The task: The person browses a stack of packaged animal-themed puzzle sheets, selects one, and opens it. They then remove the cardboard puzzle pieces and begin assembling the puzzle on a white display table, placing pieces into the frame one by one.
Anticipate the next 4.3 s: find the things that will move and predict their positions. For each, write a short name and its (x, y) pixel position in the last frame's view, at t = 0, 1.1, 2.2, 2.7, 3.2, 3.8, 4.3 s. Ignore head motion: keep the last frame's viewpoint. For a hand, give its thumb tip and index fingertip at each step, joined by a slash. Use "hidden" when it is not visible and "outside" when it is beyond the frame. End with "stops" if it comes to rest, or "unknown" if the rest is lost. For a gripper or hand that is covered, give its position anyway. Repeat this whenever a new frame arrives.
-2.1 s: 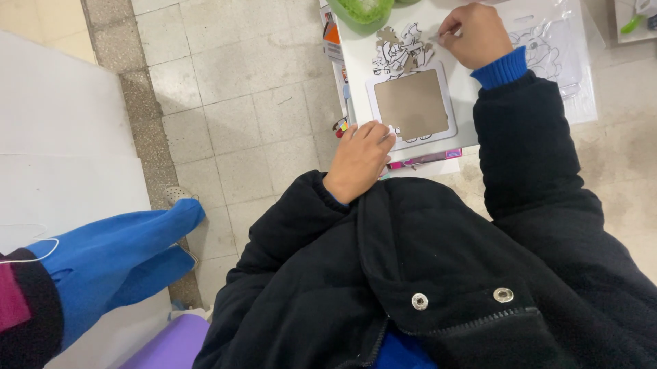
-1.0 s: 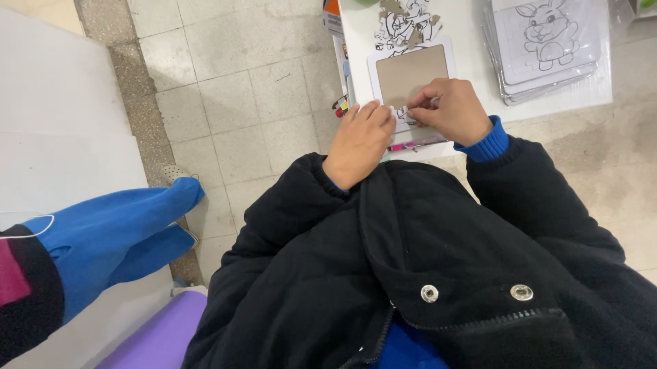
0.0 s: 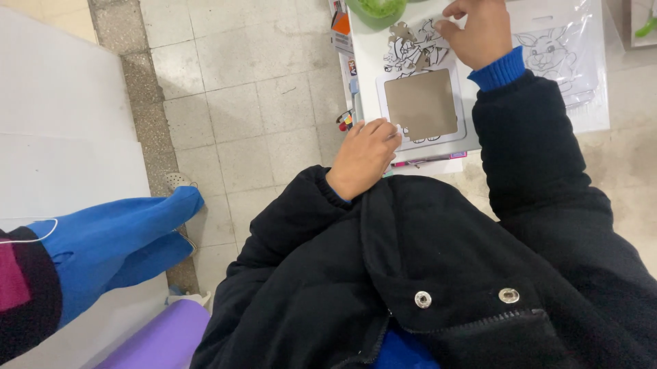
white line-art puzzle piece: hidden (432, 37) (407, 125) (416, 119) (442, 24) hidden hidden
white line-art puzzle piece: hidden hidden hidden hidden hidden (407, 49) (417, 122)
right hand: (438, 26)/(448, 20) (442, 32)/(434, 23) (415, 126)/(410, 120) (421, 121)/(414, 112) (428, 33)/(431, 17) (407, 48)/(412, 41) (421, 120)/(420, 112)

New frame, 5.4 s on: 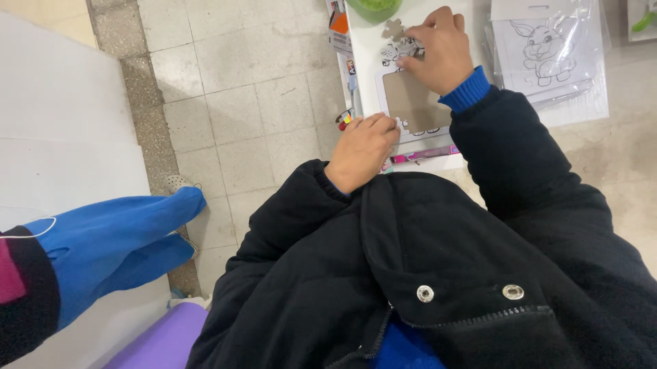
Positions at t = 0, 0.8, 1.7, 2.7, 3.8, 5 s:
white line-art puzzle piece: (409, 48) (406, 115) (402, 120) (415, 132) stops
white line-art puzzle piece: hidden hidden hidden (413, 54) (426, 116) (421, 118)
left hand: (389, 149)/(397, 133) (386, 145)/(392, 136) (391, 142)/(402, 123) (400, 146)/(401, 138) (394, 144)/(404, 131) (403, 138)/(410, 125)
right hand: (403, 60)/(410, 35) (418, 129)/(413, 104) (418, 123)/(409, 117) (409, 69)/(412, 42) (427, 120)/(428, 108) (431, 131)/(427, 123)

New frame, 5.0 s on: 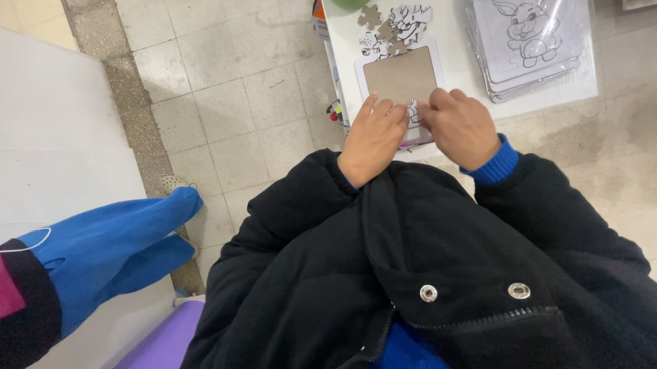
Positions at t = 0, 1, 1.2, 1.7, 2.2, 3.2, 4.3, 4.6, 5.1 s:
white line-art puzzle piece: (415, 107) (428, 120) stops
puzzle piece with brown back and mostly white face: (370, 16) (385, 26) (387, 27) (396, 29) stops
white line-art puzzle piece: hidden hidden hidden (391, 86) (416, 114) (435, 139) (429, 111) (421, 112) (410, 108)
left hand: (397, 128)/(404, 114) (385, 132)/(389, 124) (387, 130)/(391, 122) (380, 85)/(391, 79) (397, 126)/(394, 115) (420, 174)/(423, 154) (411, 156)/(416, 143) (404, 158)/(410, 145) (410, 165)/(414, 146)
right hand: (426, 119)/(421, 111) (380, 39)/(390, 23) (381, 40)/(391, 12) (403, 97)/(395, 91) (425, 120)/(420, 102) (439, 142)/(433, 120) (435, 105)/(436, 97) (424, 108)/(426, 101) (415, 109)/(410, 95)

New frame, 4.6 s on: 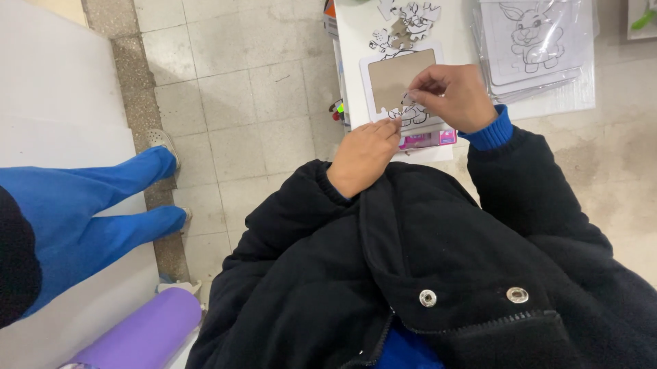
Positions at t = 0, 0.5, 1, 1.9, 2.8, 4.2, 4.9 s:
white line-art puzzle piece: (409, 99) (399, 95) (398, 98) (400, 93) (393, 104) (403, 31) hidden
left hand: (389, 145)/(396, 133) (394, 152)/(399, 133) (396, 153)/(400, 135) (395, 151)/(397, 137) (391, 110)/(381, 91) (392, 131)/(394, 106) (391, 133)/(394, 105)
right hand: (412, 95)/(414, 89) (403, 96)/(400, 83) (403, 98)/(401, 87) (406, 90)/(402, 82) (400, 97)/(397, 87) (411, 31)/(416, 33) (417, 27)/(413, 12)

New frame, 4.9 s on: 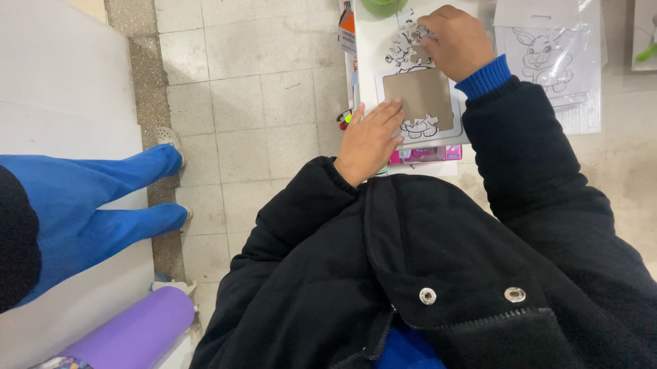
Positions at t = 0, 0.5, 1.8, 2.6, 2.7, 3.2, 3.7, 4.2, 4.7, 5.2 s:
white line-art puzzle piece: (421, 34) (422, 36) (410, 103) (441, 109) (439, 109) (443, 110) (441, 114) stops
left hand: (398, 140)/(402, 114) (399, 140)/(403, 113) (390, 153)/(398, 137) (411, 157)/(423, 126) (412, 156)/(422, 125) (409, 154)/(423, 128) stops
right hand: (427, 40)/(424, 25) (421, 46)/(425, 28) (416, 107)/(407, 86) (446, 107)/(446, 101) (445, 108)/(446, 101) (446, 108)/(443, 98) (444, 112)/(450, 106) (440, 120)/(442, 107) (445, 127)/(444, 109) (442, 130)/(440, 112)

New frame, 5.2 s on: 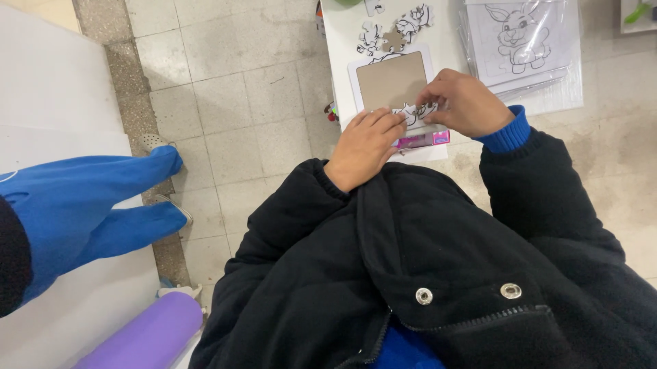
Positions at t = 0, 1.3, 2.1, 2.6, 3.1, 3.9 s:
white line-art puzzle piece: (425, 109) (401, 39) hidden hidden hidden hidden
white line-art puzzle piece: hidden hidden (412, 32) (428, 79) (425, 112) (422, 111)
left hand: (394, 150)/(405, 124) (392, 156)/(406, 134) (390, 158)/(405, 135) (391, 158)/(404, 135) (392, 153)/(406, 129) (411, 147)/(415, 115)
right hand: (426, 122)/(422, 104) (392, 54)/(396, 27) (407, 42)/(415, 16) (435, 76)/(432, 66) (427, 111)/(428, 105) (428, 127)/(424, 112)

